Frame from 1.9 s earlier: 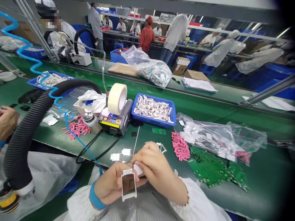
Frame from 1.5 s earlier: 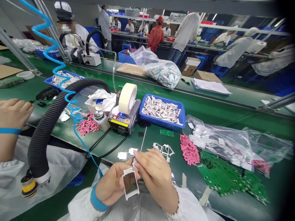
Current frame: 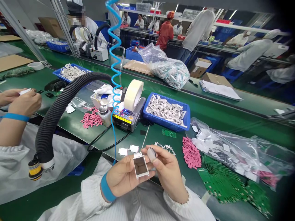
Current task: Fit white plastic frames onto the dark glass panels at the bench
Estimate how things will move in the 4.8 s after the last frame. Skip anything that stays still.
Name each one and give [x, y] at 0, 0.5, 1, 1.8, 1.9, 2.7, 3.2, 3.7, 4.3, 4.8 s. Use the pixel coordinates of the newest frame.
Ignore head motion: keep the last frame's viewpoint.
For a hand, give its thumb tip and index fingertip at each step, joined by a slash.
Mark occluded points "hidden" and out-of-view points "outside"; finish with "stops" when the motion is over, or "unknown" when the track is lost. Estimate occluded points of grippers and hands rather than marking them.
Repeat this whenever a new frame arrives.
white frame with fitted dark glass panel: [141, 166] [139, 154] [135, 152] [134, 154] [133, 154] [123, 154] [122, 162] [59, 167] [117, 153] [127, 157]
white backlight plate: [152, 154] [139, 152] [135, 150] [134, 152] [133, 153] [123, 153] hidden hidden hidden hidden
left hand: [134, 161]/[147, 155] [140, 159]/[142, 149] [132, 149]/[140, 146] [128, 150]/[137, 145] [128, 150]/[137, 146] [115, 153]/[124, 144] [115, 167]/[123, 160] [56, 170]/[56, 160] [115, 152]/[117, 143] [124, 158]/[127, 148]
right hand: [153, 160]/[149, 147] [140, 156]/[139, 152] [187, 147]/[184, 148] [165, 152]/[164, 156] [151, 156]/[148, 161] [123, 162]/[128, 153] [123, 164]/[121, 158] [127, 128]/[129, 132] [117, 168]/[119, 173] [135, 152]/[133, 156]

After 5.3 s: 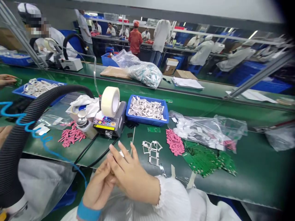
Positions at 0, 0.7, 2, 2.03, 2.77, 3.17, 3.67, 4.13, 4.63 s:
white frame with fitted dark glass panel: [121, 154] [129, 160] [122, 162] [122, 162] hidden hidden hidden hidden hidden
green circuit board: [154, 130] [154, 130] [123, 153] [122, 154] [113, 155] [177, 95] [169, 106] [188, 111] [188, 111]
left hand: [113, 163]/[113, 156] [126, 155]/[132, 151] [121, 159]/[124, 152] [121, 160]/[124, 153] [118, 159]/[118, 141] [113, 153]/[116, 147] [110, 164]/[108, 154] [111, 162]/[109, 155] [119, 161]/[120, 153]
right hand: [112, 175]/[107, 157] [141, 152]/[138, 151] [129, 153]/[126, 146] [129, 154]/[124, 148] [119, 165]/[115, 150] [176, 104]/[178, 102] [168, 104]/[169, 102] [193, 152]/[191, 149] [194, 166]/[196, 164]

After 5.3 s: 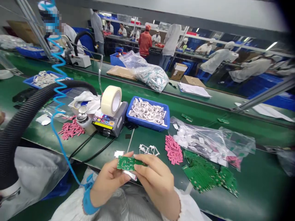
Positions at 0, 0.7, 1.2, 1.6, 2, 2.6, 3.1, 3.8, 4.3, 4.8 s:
white framed display module: [130, 174] [117, 167] [105, 184] [104, 186] hidden hidden hidden hidden hidden hidden
white framed display module: [119, 154] [119, 154] [119, 154] [119, 154] [119, 154] [119, 154] [120, 155] [123, 167] [134, 178] [126, 181]
green circuit board: [130, 164] [102, 182] [100, 190] [101, 190] [121, 156] [184, 100] [174, 111] [194, 122] stops
green circuit board: hidden hidden hidden hidden hidden hidden hidden [192, 174] [180, 174] [120, 176]
left hand: [130, 174]/[131, 155] [120, 172]/[126, 170] [111, 172]/[121, 195] [110, 175]/[119, 195] [122, 158]/[128, 154] [121, 148]/[123, 143] [120, 156]/[122, 151] [123, 169]/[127, 160] [131, 177]/[139, 163] [122, 181]/[122, 163]
right hand: [140, 169]/[136, 171] [130, 186]/[123, 175] [125, 187]/[118, 169] [125, 186]/[115, 171] [121, 166]/[127, 158] [178, 113]/[180, 111] [172, 110]/[174, 109] [193, 181]/[196, 180] [183, 175]/[183, 172] [132, 180]/[126, 176]

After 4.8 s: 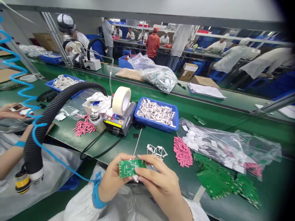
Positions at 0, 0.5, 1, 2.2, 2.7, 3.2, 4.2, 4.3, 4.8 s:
white framed display module: [135, 176] [133, 185] [124, 173] hidden hidden hidden hidden hidden hidden
green circuit board: [132, 168] [129, 177] [129, 174] [187, 111] [188, 114] [188, 117] hidden hidden hidden
white plastic frame: hidden hidden hidden hidden hidden [153, 141] [49, 184] [49, 182] [52, 193]
left hand: [132, 176]/[131, 160] [131, 165]/[139, 178] [126, 164]/[135, 181] unknown
right hand: [142, 174]/[136, 171] [141, 182]/[137, 176] [143, 174]/[137, 174] [187, 111]/[189, 110] [174, 122]/[173, 120] [155, 144]/[153, 146] [86, 176]/[84, 171] [47, 196]/[52, 188] [39, 200]/[60, 180]

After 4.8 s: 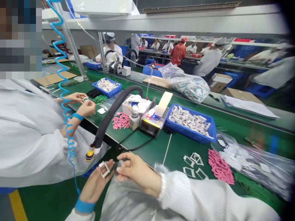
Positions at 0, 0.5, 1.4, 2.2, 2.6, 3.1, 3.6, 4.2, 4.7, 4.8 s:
white plastic frame: [105, 169] [165, 186] [161, 156] [171, 165] [177, 173] [175, 172] [157, 152] [170, 160] [172, 176] [173, 179]
dark glass panel: [115, 166] [171, 172] [165, 151] [182, 162] [180, 160] [178, 160] [164, 147] [178, 159] [178, 177] [178, 178]
left hand: [100, 164]/[107, 161] [162, 186]/[172, 185] [158, 153]/[164, 156] [163, 155]/[178, 166] [175, 182]/[185, 174] [175, 181]/[184, 171] [153, 145]/[163, 150] [164, 149]/[175, 159] [176, 160]/[184, 184] [179, 164]/[185, 186]
right hand: [113, 167]/[117, 159] [175, 177]/[178, 168] [173, 166]/[172, 171] [186, 176]/[181, 157] [185, 157]/[186, 160] [181, 155]/[182, 160] [177, 163]/[177, 168] [180, 163]/[179, 155] [184, 174]/[177, 169] [184, 174]/[177, 170]

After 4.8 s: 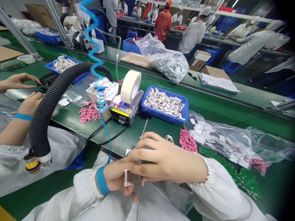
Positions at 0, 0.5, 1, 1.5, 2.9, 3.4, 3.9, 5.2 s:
white plastic frame: [131, 177] [134, 180] [136, 162] [137, 162] [134, 159] [136, 158] [137, 157] [135, 150]
dark glass panel: [135, 178] [135, 181] [136, 162] [137, 162] [134, 159] [136, 158] [137, 157] hidden
white backlight plate: hidden hidden hidden hidden [139, 149] [133, 153] [177, 152] [135, 148]
left hand: [141, 159]/[143, 183] [142, 169]/[143, 191] [133, 152]/[142, 157] [133, 151]/[142, 155] [128, 151]/[137, 152] unknown
right hand: [139, 175]/[133, 170] [137, 180]/[134, 177] [178, 137]/[172, 133] [189, 120]/[193, 118] [142, 146]/[138, 148] [140, 159]/[138, 151] [188, 161]/[169, 146] [170, 145]/[167, 142]

